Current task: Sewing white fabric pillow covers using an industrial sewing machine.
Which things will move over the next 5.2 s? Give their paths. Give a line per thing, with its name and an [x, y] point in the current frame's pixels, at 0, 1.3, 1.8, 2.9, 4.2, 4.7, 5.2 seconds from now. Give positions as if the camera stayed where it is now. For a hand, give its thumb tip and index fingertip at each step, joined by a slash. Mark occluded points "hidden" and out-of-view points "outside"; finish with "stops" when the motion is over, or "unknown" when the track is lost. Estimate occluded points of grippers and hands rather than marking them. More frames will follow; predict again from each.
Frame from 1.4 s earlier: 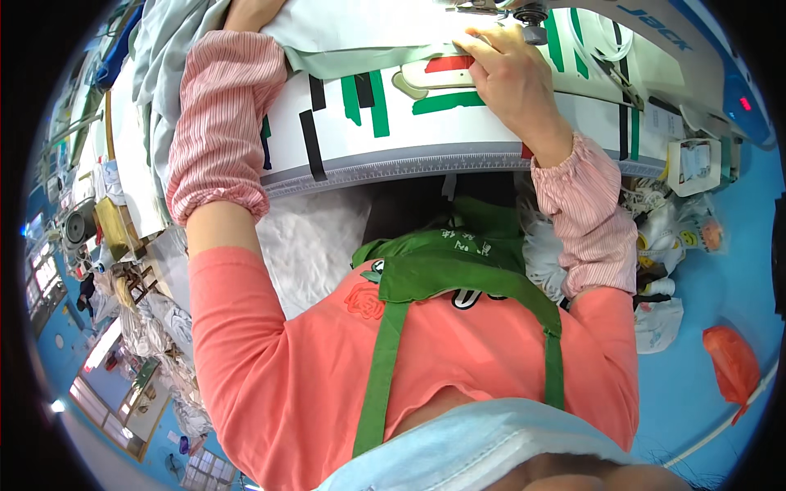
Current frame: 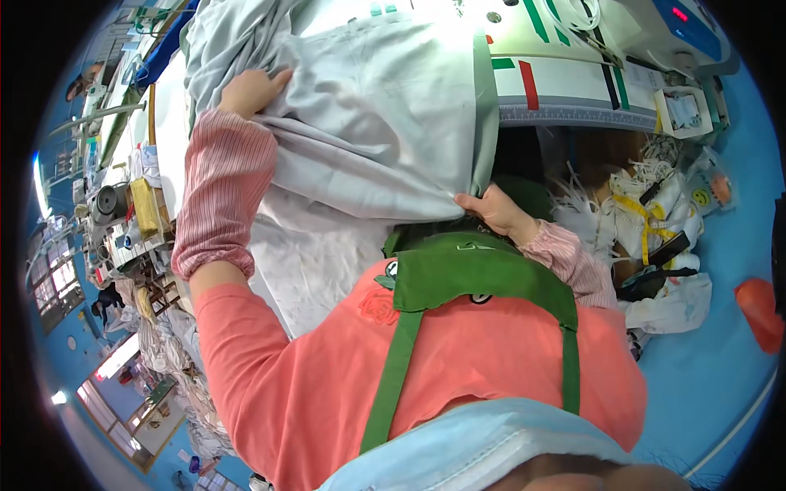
white fabric cover with pale green edge: [356, 110] [348, 90] [329, 80] [335, 55] [302, 61] [303, 48] [301, 56]
left hand: [293, 71]/[264, 84] [467, 178]/[472, 176] [463, 64]/[467, 44] [460, 56]/[468, 34] [429, 20]/[415, 21] [426, 21]/[412, 23] [422, 19]/[408, 24]
right hand: [452, 198]/[445, 184] [467, 208]/[462, 205] [483, 141]/[469, 127] [539, 23]/[543, 22] [479, 33]/[492, 16] [489, 27]/[502, 12] [492, 29]/[503, 13]

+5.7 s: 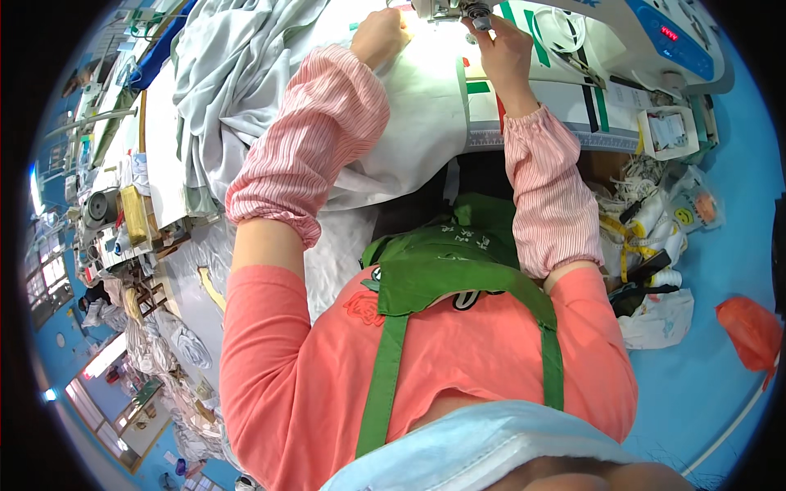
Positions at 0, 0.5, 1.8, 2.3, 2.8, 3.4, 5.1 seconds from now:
white fabric cover with pale green edge: [282, 74] [282, 71] [358, 172] [351, 182] [339, 169] [320, 110] [312, 124]
left hand: [405, 34]/[398, 36] [414, 37]/[402, 38] [343, 85]/[342, 70] [439, 264]/[444, 257] [452, 272]/[453, 266] [436, 118]/[444, 96] [308, 164]/[304, 147]
right hand: [463, 25]/[471, 17] [466, 29]/[477, 23] [429, 282]/[417, 247] [435, 283]/[421, 272] [457, 280]/[457, 263] [470, 206]/[457, 198] [413, 123]/[401, 114]

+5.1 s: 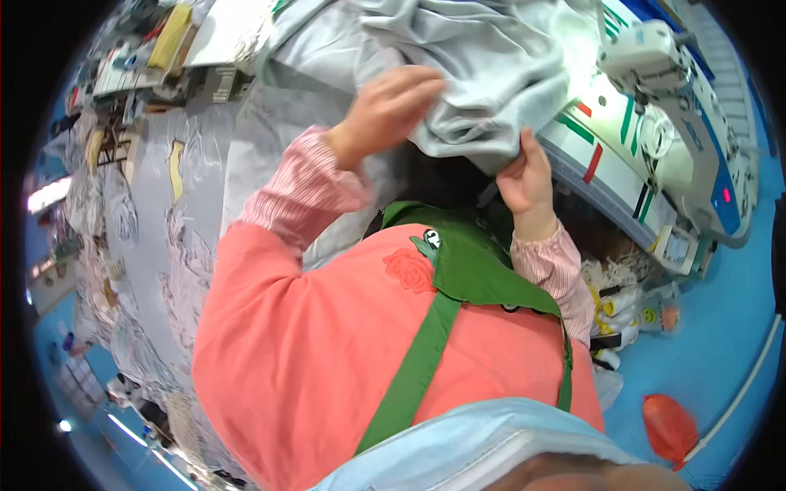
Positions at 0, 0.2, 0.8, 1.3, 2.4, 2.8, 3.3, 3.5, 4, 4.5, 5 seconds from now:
white fabric cover with pale green edge: [454, 68] [431, 72] [469, 36] [272, 46] [389, 95] [371, 69] [371, 100] [378, 108] [471, 217] [427, 205] [432, 180]
left hand: [431, 97]/[448, 81] [312, 101]/[316, 72] [340, 26]/[358, 10] [99, 318]/[79, 287] outside [427, 124]/[445, 121] [420, 199]/[439, 200] [419, 215]/[431, 216] [454, 314]/[463, 315] [455, 303]/[461, 302] [451, 303]/[457, 298]
right hand: [529, 128]/[516, 113] [498, 161]/[476, 129] [672, 252]/[669, 186] [469, 39]/[440, 28] [454, 185]/[456, 175] [479, 140]/[490, 134] [419, 212]/[421, 203] [426, 230]/[428, 217] [457, 314]/[448, 304] [452, 311]/[447, 303] [488, 285]/[486, 280]

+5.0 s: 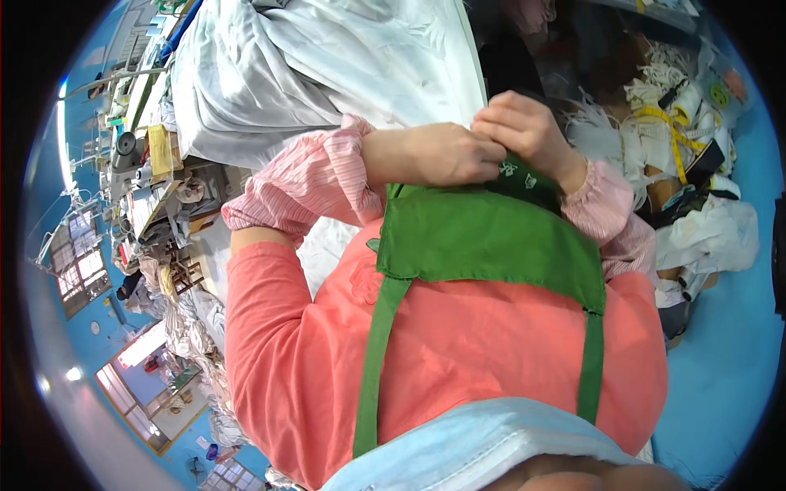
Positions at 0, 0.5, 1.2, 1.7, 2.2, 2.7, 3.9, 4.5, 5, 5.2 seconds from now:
white fabric cover with pale green edge: [332, 68] [342, 34] [355, 14] [355, 8] [356, 12] [331, 41] [264, 107] [341, 61] [350, 40] [346, 31]
left hand: [468, 178]/[472, 170] [362, 3]/outside outside outside outside outside [294, 141]/[294, 131] [436, 126]/[439, 119] outside outside
right hand: [494, 133]/[481, 123] [495, 118]/[487, 108] [476, 49]/[464, 35] outside outside outside [379, 92]/[347, 87] [502, 160]/[492, 152] [490, 123]/[484, 115] [484, 106]/[476, 95]

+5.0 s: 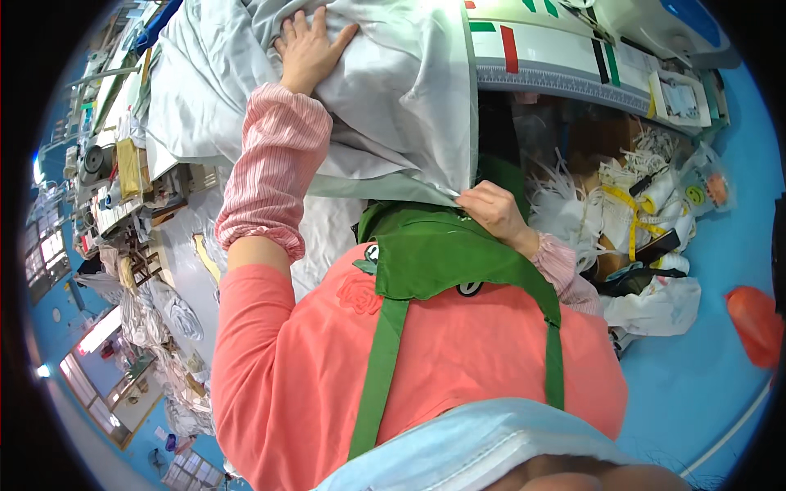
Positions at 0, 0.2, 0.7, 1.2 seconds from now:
white fabric cover with pale green edge: [338, 98] [335, 86] [339, 70] [336, 54]
left hand: [353, 26]/[316, 6] [341, 14]/outside outside outside
right hand: [464, 206]/[460, 201] [462, 191]/[457, 183] [464, 145]/[456, 131] [466, 83]/[457, 68]

